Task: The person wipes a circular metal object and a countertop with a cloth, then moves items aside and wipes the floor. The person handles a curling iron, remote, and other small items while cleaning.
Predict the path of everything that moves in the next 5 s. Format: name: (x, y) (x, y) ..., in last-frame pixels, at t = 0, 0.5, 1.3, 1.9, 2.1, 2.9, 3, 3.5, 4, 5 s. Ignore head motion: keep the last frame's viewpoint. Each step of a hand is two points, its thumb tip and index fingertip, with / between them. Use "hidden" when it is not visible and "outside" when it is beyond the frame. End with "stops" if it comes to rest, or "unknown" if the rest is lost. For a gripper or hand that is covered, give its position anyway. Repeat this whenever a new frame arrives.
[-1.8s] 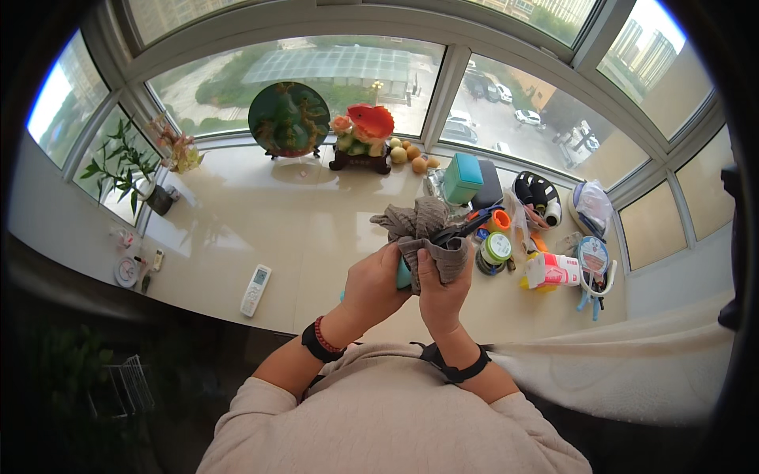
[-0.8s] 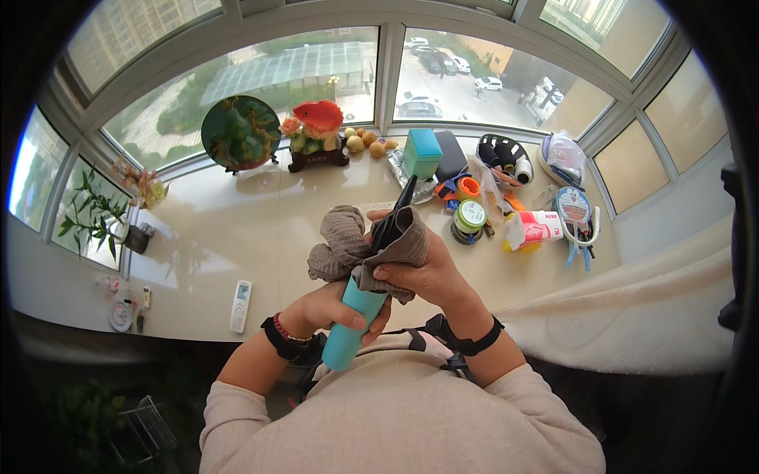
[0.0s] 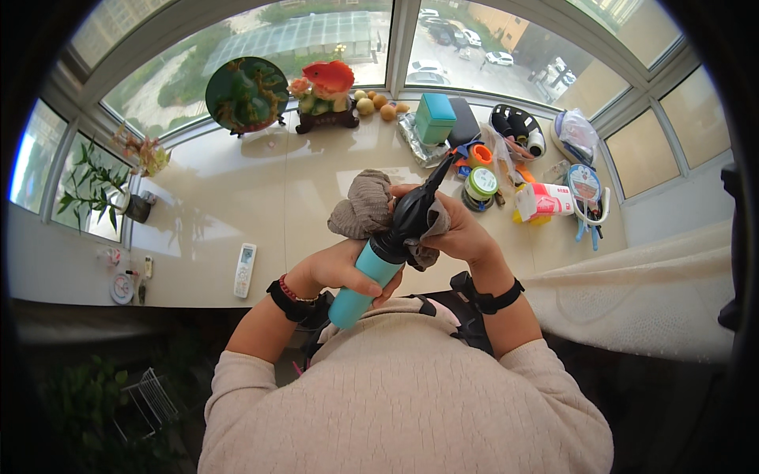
gray-brown cloth: (377, 211) (386, 211) (394, 217) (389, 222) stops
teal hand pump with black nozzle: (384, 252) (376, 232) (360, 229) (361, 191) (431, 154) (532, 135) stops
white remote control: (244, 270) (244, 270) (244, 270) (244, 270) (244, 270) (244, 270) (244, 270) (251, 267) (324, 210) (516, 125)
left hand: (382, 300)/(403, 277) (390, 245)/(382, 223) (371, 267)/(381, 245) (379, 215)/(359, 185) (367, 216)/(362, 194) (285, 306)/(287, 301) (282, 300)/(282, 297) (260, 287)/(243, 281) (336, 245)/(331, 230) (270, 340)/(262, 334)
right hand: (409, 248)/(390, 194) (389, 220)/(393, 182) (383, 217)/(381, 189) (368, 250)/(365, 205) (441, 176)/(434, 167) (521, 149)/(528, 150) (518, 145)/(520, 152) (462, 225)/(462, 218) (322, 238)/(322, 226) (507, 130)/(505, 140)

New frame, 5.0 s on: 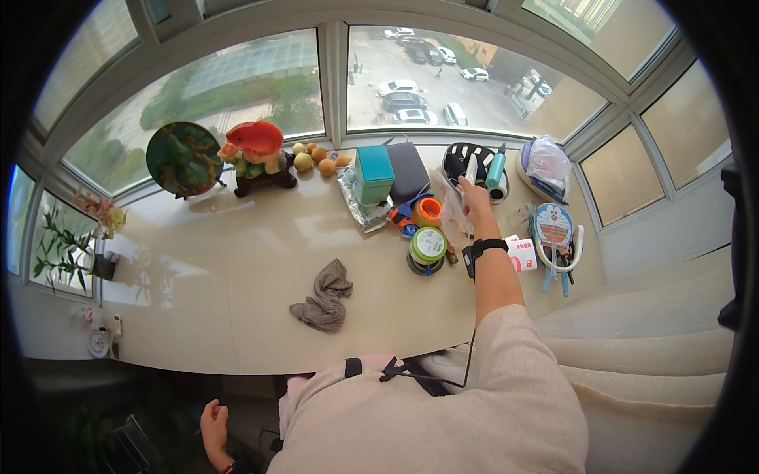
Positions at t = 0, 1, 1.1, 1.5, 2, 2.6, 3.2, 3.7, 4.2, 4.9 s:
gray-brown cloth: (325, 299) (325, 299) (325, 299) (325, 299) (320, 303) (327, 314) (282, 323) (266, 305) (298, 323) (303, 316)
left hand: (224, 408)/(218, 400) (234, 418)/(229, 411) (233, 421)/(229, 415) (240, 415)/(236, 410) (241, 395)/(239, 389) (213, 362)/(215, 355) (284, 311)/(291, 300) (255, 269)/(267, 253) (284, 348)/(298, 345) (190, 346)/(181, 344)
right hand: (459, 177)/(459, 188) (467, 174)/(480, 171) (464, 171)/(478, 168) (464, 163)/(481, 164) (314, 304)/(331, 269) (344, 309)/(347, 288) (306, 313)/(319, 294) (294, 273)/(288, 259) (324, 353)/(317, 346) (288, 319)/(294, 296)

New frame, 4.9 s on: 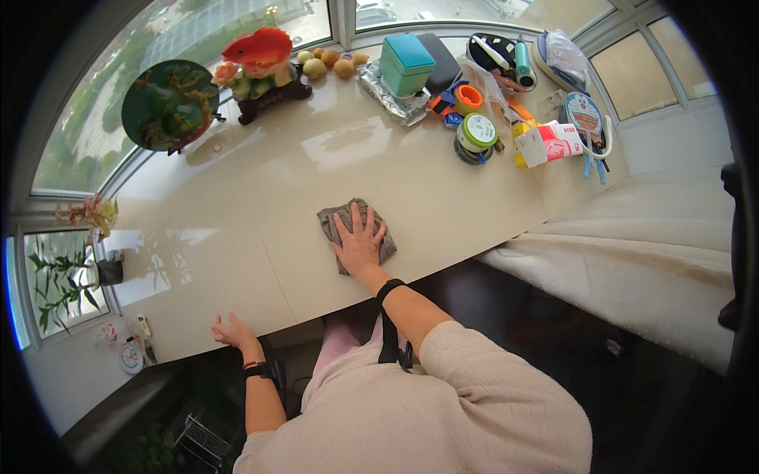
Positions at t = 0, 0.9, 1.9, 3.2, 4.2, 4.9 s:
gray-brown cloth: (355, 233) (455, 194) (264, 242) (293, 263) (389, 254) (259, 253)
left hand: (229, 313)/(219, 315) (229, 341)/(251, 346) (232, 342)/(252, 346) (232, 329)/(250, 332) (228, 336)/(246, 341) (231, 336)/(250, 343)
right hand: (335, 243)/(338, 215) (435, 175)/(459, 168) (258, 254)/(241, 254) (287, 287)/(267, 281) (379, 272)/(367, 258) (247, 269)/(233, 257)

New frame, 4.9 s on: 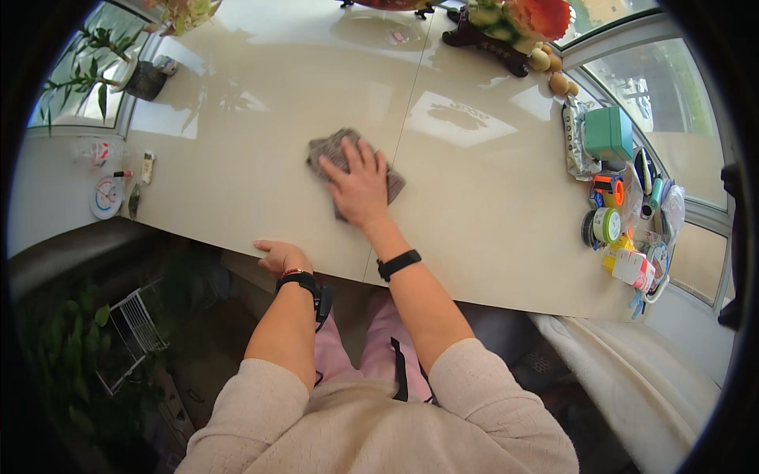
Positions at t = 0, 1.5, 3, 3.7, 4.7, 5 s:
gray-brown cloth: (353, 173) (460, 92) (295, 6) (185, 110) (195, 176) (234, 209)
left hand: (254, 242)/(267, 258) (201, 231)/(214, 250) (225, 233)/(233, 249) (230, 228)/(236, 247) (228, 223)/(235, 239) (235, 248)/(243, 243)
right hand: (339, 183)/(334, 160) (439, 86)/(452, 67) (272, 5)/outside (183, 126)/(166, 119) (205, 190)/(182, 186) (247, 230)/(225, 238)

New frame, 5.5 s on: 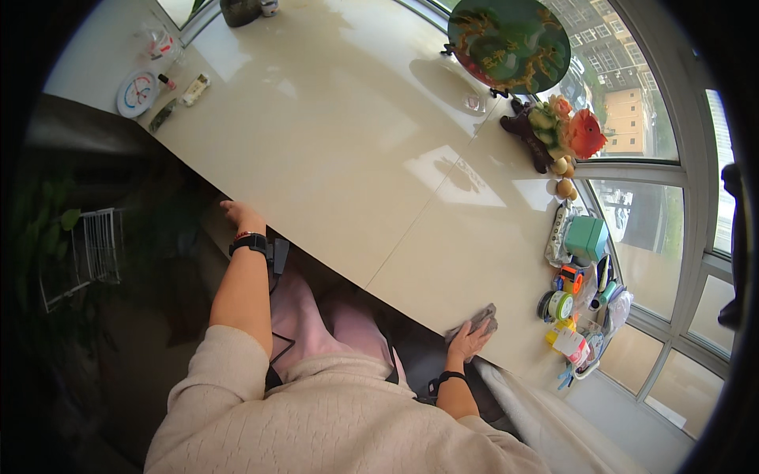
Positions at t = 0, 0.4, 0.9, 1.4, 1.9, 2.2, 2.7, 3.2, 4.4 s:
gray-brown cloth: (473, 328) (416, 223) (271, 58) (338, 214) (491, 330) (512, 363) (510, 312) (478, 304) (306, 363)
left hand: (222, 202)/(239, 203) (227, 213)/(245, 219) (234, 220)/(250, 225) (230, 210)/(235, 215) (225, 199)/(219, 201) (232, 217)/(222, 212) (228, 205)/(224, 213) (249, 199)/(243, 197) (367, 274)/(365, 272)
right hand: (467, 321)/(486, 318) (398, 214)/(424, 201) (248, 70)/(247, 50) (328, 237)/(311, 229) (481, 324)/(495, 316) (518, 353)/(526, 357) (513, 291)/(527, 303) (468, 301)/(475, 291) (303, 370)/(307, 358)

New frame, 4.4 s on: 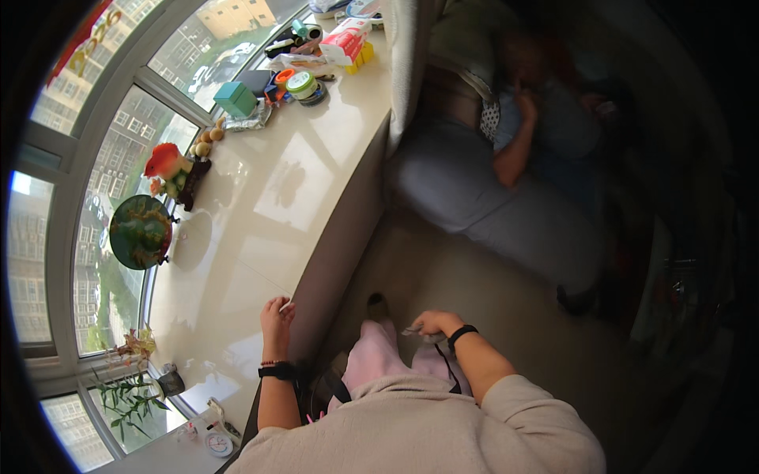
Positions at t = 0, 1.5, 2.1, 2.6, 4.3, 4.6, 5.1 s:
gray-brown cloth: (417, 331) hidden (635, 457) (673, 446) hidden hidden hidden
left hand: (279, 300)/(284, 299) (644, 363)/(640, 362) (661, 373)/(661, 373) (676, 445)/(671, 449) unknown
right hand: (424, 335)/(415, 328) (569, 444)/(560, 444) (639, 458)/(636, 456) unknown

